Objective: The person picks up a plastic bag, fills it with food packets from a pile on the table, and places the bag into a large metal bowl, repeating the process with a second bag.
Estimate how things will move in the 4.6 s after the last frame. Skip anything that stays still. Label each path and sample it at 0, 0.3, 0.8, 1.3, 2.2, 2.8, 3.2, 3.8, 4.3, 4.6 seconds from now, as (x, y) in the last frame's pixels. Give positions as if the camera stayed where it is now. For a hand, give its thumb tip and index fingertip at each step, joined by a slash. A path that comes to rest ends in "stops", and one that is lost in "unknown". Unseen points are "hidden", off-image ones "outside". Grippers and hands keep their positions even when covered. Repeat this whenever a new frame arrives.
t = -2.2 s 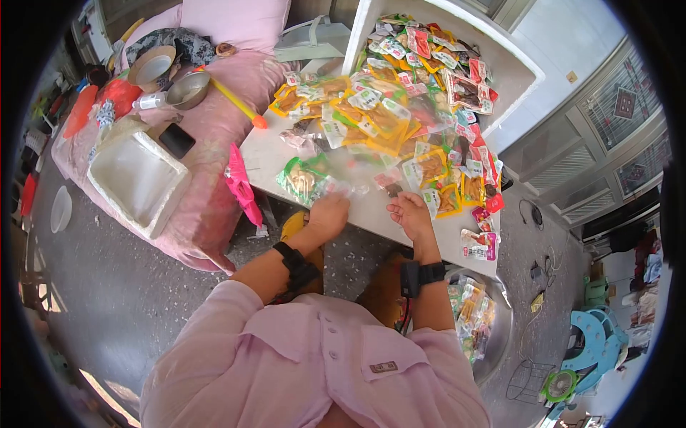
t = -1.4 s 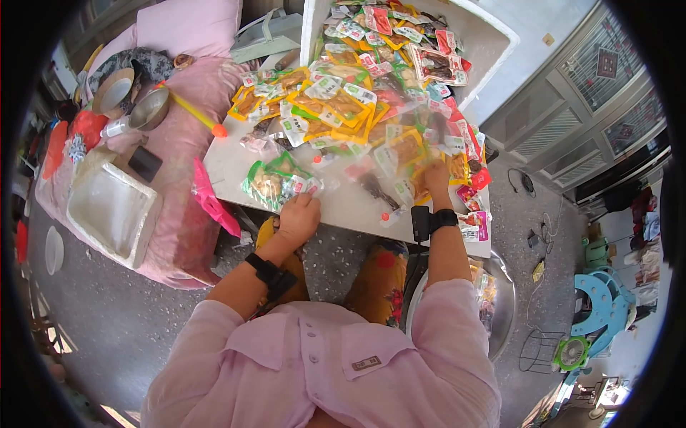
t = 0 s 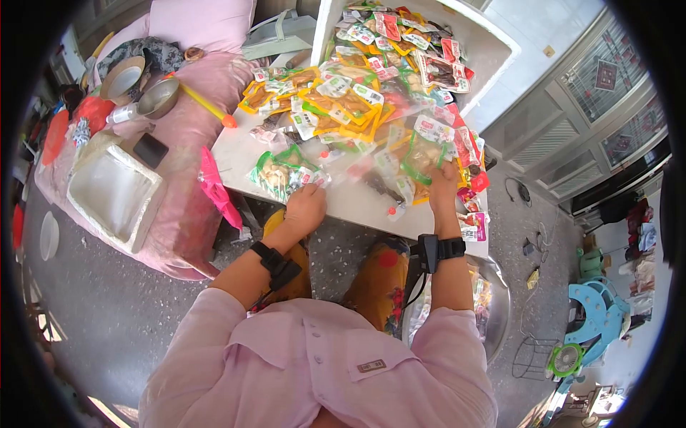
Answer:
clear plastic bag with green packets: (289, 174) (281, 181) (281, 181) (283, 177) (284, 180) (293, 181) (288, 180) (288, 179) (298, 207) (316, 231)
green food packet: (427, 150) (363, 211) (356, 230) (367, 218) (332, 196) (308, 177) (301, 176) (299, 173) (307, 220) (323, 242)
left hand: (322, 200)/(320, 196) (349, 228)/(352, 204) (333, 231)/(345, 219) (321, 209)/(316, 207) (327, 204)/(325, 201) (326, 217)/(327, 211) (318, 218)/(319, 212) (298, 227)/(306, 214) (284, 168)/(290, 167) (303, 218)/(308, 214)
right hand: (430, 167)/(429, 163) (378, 211)/(376, 206) (375, 236)/(362, 222) (377, 227)/(381, 209) (342, 198)/(341, 182) (327, 183)/(319, 177) (319, 186)/(312, 182) (344, 209)/(344, 204) (347, 189)/(354, 164) (339, 229)/(342, 226)

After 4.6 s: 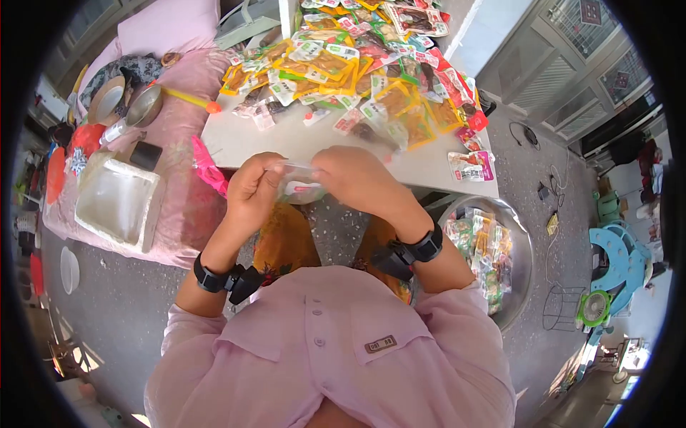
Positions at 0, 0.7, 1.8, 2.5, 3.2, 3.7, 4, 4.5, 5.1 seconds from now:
clear plastic bag with green packets: (299, 182) (474, 226) (462, 276) (460, 276) hidden hidden hidden hidden hidden
green food packet: (304, 189) (474, 228) hidden hidden hidden hidden hidden hidden hidden
clear plastic bag: hidden hidden hidden hidden hidden hidden hidden (112, 195) (250, 200)
left hand: (279, 168)/(284, 164) (295, 202)/(296, 200) (300, 202)/(301, 198) (300, 203)/(301, 199) (149, 195)/(143, 190) (127, 214)/(123, 211) (119, 208)/(117, 206) (118, 202)/(119, 204) (275, 227)/(272, 229)
right hand: (318, 174)/(322, 170) (494, 234)/(491, 234) (469, 293)/(469, 294) (454, 301)/(453, 301) (386, 208)/(385, 203) (383, 208)/(382, 203) (384, 208)/(383, 203) (380, 208)/(380, 202) (293, 216)/(292, 215)

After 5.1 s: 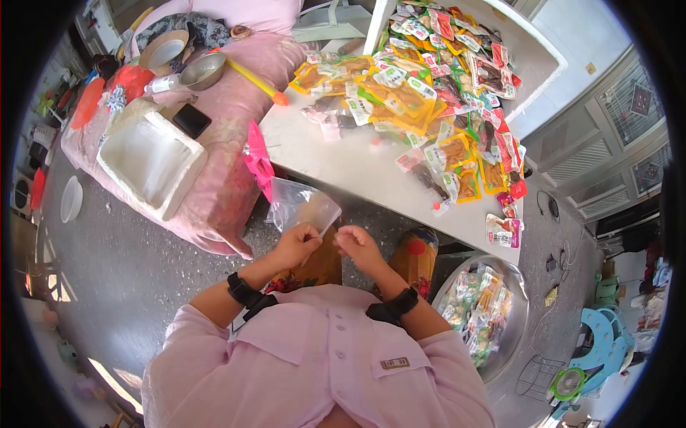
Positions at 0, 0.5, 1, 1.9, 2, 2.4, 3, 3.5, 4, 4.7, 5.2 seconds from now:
clear plastic bag: (301, 208) (319, 215) (322, 224) (324, 223) (326, 224) (325, 221) (331, 205) (311, 141) (310, 134) (310, 134) (313, 143)
yellow food packet: hidden hidden hidden hidden hidden hidden hidden hidden (399, 100) (402, 107) (403, 171)
left hand: (319, 242)/(315, 242) (339, 244)/(335, 245) (341, 247)/(337, 242) (338, 251)/(335, 248) (340, 253)/(336, 249) (336, 246)/(335, 244) (308, 215)/(314, 201) (345, 176)/(346, 171) (350, 173)/(350, 172) (350, 173)/(349, 169) (360, 172)/(356, 170)
right hand: (340, 237)/(338, 235) (343, 235)/(340, 239) (348, 237)/(341, 240) (347, 241)/(342, 241) (348, 240)/(343, 243) (349, 240)/(345, 241) (355, 214)/(351, 216) (391, 153)/(389, 151) (404, 95)/(417, 85) (410, 106)/(411, 108) (402, 182)/(402, 177)

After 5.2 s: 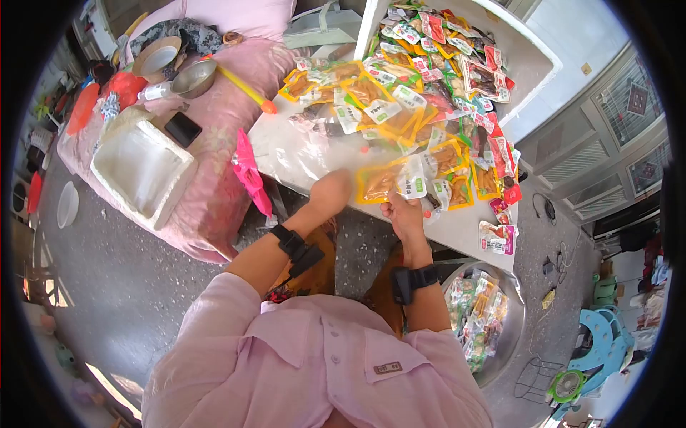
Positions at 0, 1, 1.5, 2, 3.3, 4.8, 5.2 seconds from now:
clear plastic bag: (300, 153) (322, 161) (317, 156) (316, 156) (317, 164) (312, 163) (311, 163)
yellow food packet: (391, 180) (331, 163) (315, 156) (312, 155) (311, 162) (303, 171) (301, 171)
yellow food packet: (371, 98) (371, 98) (371, 98) (367, 95) (374, 188) (318, 151) (317, 151)
left hand: (348, 181)/(344, 179) (358, 189)/(357, 187) (346, 186)/(345, 183) (347, 188)/(347, 181) (356, 176)/(350, 175) (351, 186)/(350, 183) (351, 187)/(350, 182)
right hand: (390, 191)/(391, 186) (361, 183)/(356, 179) (379, 147)/(379, 150) (382, 112)/(393, 104) (394, 183)/(390, 177) (413, 122)/(420, 120) (410, 119)/(410, 118)

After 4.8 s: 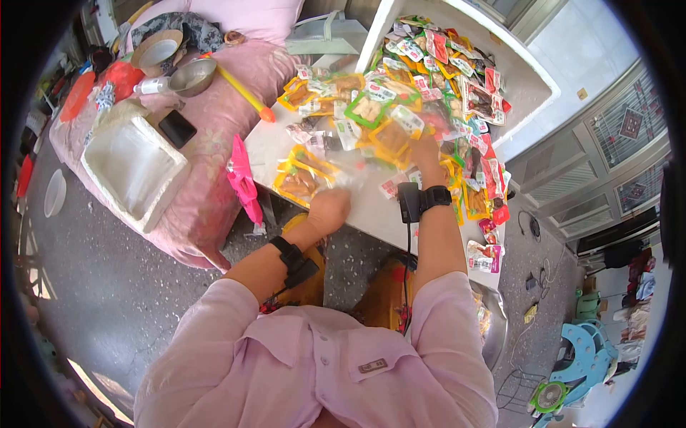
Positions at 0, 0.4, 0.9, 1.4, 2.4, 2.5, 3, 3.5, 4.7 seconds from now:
yellow food packet: hidden hidden (408, 185) (373, 219) (369, 230) (370, 232) (376, 230) (377, 221) (310, 177)
yellow food packet with white label: (396, 133) (390, 136) (393, 156) stops
left hand: (346, 202)/(345, 199) (346, 203)/(346, 198) (345, 199)/(343, 197) (349, 201)/(346, 200) (344, 208)/(345, 205) (346, 209)/(347, 205) (345, 204)/(342, 202) (346, 201)/(342, 198) (332, 234)/(342, 217)
right hand: (411, 141)/(417, 140) (408, 137)/(407, 137) (412, 193)/(416, 189) (382, 216)/(394, 202) (386, 230)/(391, 223) (386, 247)/(386, 241) (382, 239)/(388, 228) (385, 229)/(388, 214) (357, 210)/(354, 205)

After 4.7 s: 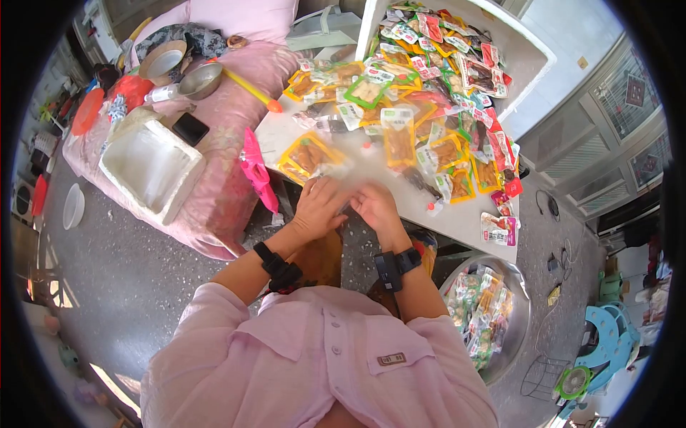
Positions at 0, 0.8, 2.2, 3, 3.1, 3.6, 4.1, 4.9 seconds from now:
clear plastic bag: (317, 162) (381, 275) (476, 321) hidden hidden hidden hidden hidden
yellow food packet: (304, 164) (366, 276) hidden hidden hidden hidden hidden hidden
yellow food packet: (316, 156) (373, 284) hidden hidden hidden hidden hidden hidden
clear plastic bag: hidden hidden hidden hidden hidden (151, 163) (154, 160) (314, 204)
left hand: (340, 207)/(348, 189) (366, 242)/(372, 236) (445, 413)/outside (231, 168)/(229, 160) (191, 162)/(186, 153) (157, 181)/(156, 181) (169, 155)/(166, 161) (339, 230)/(334, 232)
right hand: (363, 183)/(361, 180) (397, 266)/(404, 250) (449, 304)/(450, 303) (414, 247)/(416, 241) (414, 246)/(416, 241) (413, 246)/(416, 241) (413, 245)/(414, 240) (345, 219)/(341, 221)

